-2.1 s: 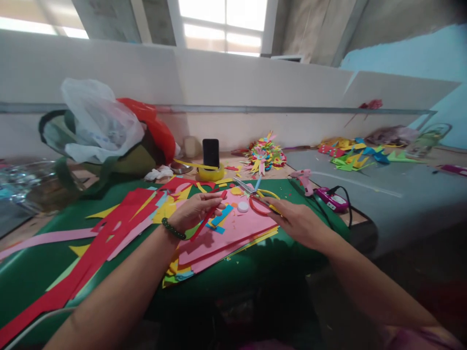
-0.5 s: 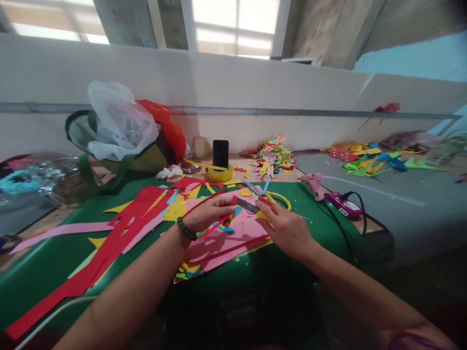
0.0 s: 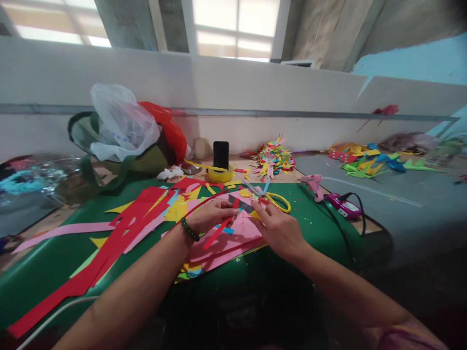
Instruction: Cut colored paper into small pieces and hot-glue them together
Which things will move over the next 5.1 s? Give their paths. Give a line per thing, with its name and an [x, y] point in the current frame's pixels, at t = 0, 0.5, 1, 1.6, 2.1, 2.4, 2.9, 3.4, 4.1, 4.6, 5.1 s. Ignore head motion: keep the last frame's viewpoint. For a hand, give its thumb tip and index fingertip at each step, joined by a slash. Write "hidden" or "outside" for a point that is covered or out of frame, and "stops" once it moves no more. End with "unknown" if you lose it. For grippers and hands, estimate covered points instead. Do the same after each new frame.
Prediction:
yellow-handled knife: [255, 214] [263, 212] [300, 204] [315, 209] stops
long thin red paper strip: [235, 204] [233, 205] [221, 196] [217, 190] [212, 191] [209, 191] [224, 198] [226, 196] [226, 197] [227, 199] [229, 190]
short red paper strip: hidden hidden hidden [227, 188] [214, 217] [216, 227] stops
left hand: [244, 212]/[232, 217] [238, 214]/[237, 215] [233, 193]/[227, 196] [225, 184]/[221, 192] unknown
right hand: [250, 216]/[250, 202] [261, 214]/[261, 200] [295, 200]/[298, 201] [234, 173]/[236, 176] [223, 209]/[218, 213] [216, 210]/[215, 214] [224, 190]/[226, 193] [226, 190]/[228, 192] [225, 189]/[228, 193] [224, 194]/[229, 189] [231, 183]/[234, 175]

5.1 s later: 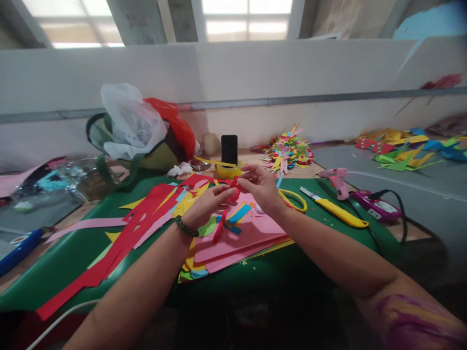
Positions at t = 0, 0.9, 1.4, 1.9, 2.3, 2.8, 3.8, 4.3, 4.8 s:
long thin red paper strip: [234, 188] [229, 191] [230, 194] [230, 195] [230, 195] [231, 197] [231, 205] [229, 173] [224, 179]
left hand: [237, 188]/[236, 193] [239, 194]/[237, 199] [241, 197]/[240, 205] [241, 198]/[239, 207] [241, 200]/[240, 208] [241, 203]/[239, 214] [241, 218]/[238, 230] [234, 186]/[233, 182] [232, 183]/[229, 186]
right hand: [236, 179]/[240, 171] [233, 189]/[232, 179] [233, 190]/[232, 180] [234, 191]/[231, 183] [233, 192]/[231, 184] [233, 193]/[230, 185] [233, 209]/[229, 206] [238, 173]/[246, 181] [228, 186]/[233, 194]

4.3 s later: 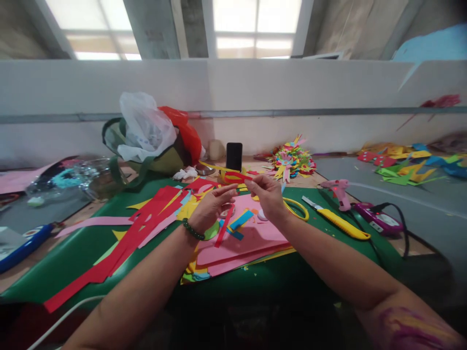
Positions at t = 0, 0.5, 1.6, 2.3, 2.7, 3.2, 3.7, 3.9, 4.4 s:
long thin red paper strip: [235, 179] [230, 184] [238, 199] [239, 201] [239, 203] [238, 197] [240, 205] [239, 201] [241, 207]
left hand: [239, 191]/[238, 188] [237, 188]/[234, 191] [243, 209]/[241, 213] [244, 211]/[241, 213] [233, 212]/[238, 216] [244, 209]/[240, 212] [248, 215]/[242, 218] [247, 217]/[241, 220] [248, 218]/[242, 222]
right hand: [243, 180]/[251, 187] [233, 191]/[238, 199] [239, 196]/[233, 182] [239, 193]/[234, 195] [239, 196]/[237, 201] [242, 189]/[233, 189] [239, 202]/[234, 198] [241, 206]/[233, 197] [241, 206]/[239, 202]

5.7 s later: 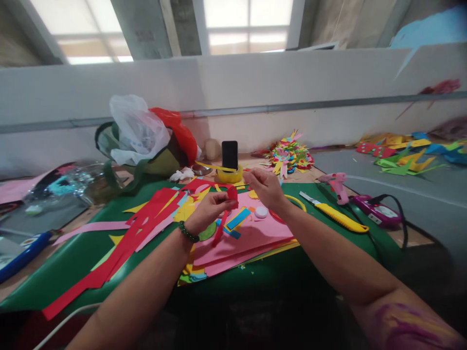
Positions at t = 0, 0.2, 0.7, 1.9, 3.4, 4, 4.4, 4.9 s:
long thin red paper strip: [232, 194] [232, 191] [237, 192] [227, 184] [224, 190] [225, 189] [222, 189] [225, 185]
left hand: [238, 203]/[234, 208] [226, 199]/[228, 203] [230, 201]/[234, 202] [234, 194]/[227, 193] [230, 190]/[224, 192] [230, 190]/[223, 190] [230, 192]/[222, 191] [223, 182]/[219, 184]
right hand: [239, 174]/[245, 185] [227, 198]/[228, 187] [228, 197]/[230, 196] [229, 195]/[231, 202] [231, 196]/[231, 196] [233, 192]/[233, 197] [229, 193]/[231, 198] [234, 190]/[233, 194]

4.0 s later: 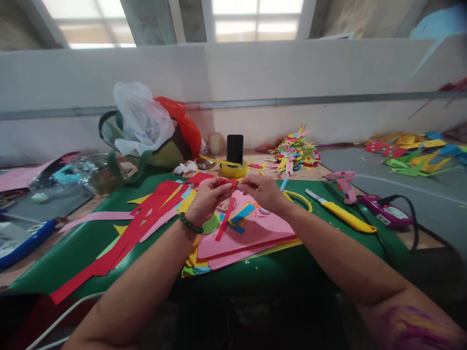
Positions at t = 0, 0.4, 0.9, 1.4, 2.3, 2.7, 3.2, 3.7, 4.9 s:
left hand: [236, 184]/[228, 184] [236, 186]/[227, 185] [229, 175]/[225, 177] [232, 179]/[229, 180] [235, 184]/[232, 181] [226, 171]/[228, 183] [231, 179]/[230, 178] [230, 177]/[228, 185] [238, 187]/[232, 190]

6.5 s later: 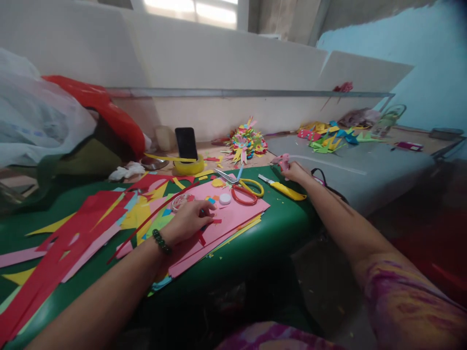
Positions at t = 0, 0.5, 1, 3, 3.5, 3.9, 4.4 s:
pink hot glue gun: [282, 162] [267, 178] [234, 211] [280, 170] [276, 170] stops
long thin red paper strip: [210, 218] [211, 220] [211, 220] [185, 186] [182, 199] [193, 196] [199, 195]
left hand: [217, 218]/[217, 213] [213, 220]/[213, 215] [212, 220]/[214, 214] [187, 184]/[184, 182] [183, 183]/[183, 183] [193, 189]/[193, 185] [198, 193]/[196, 186]

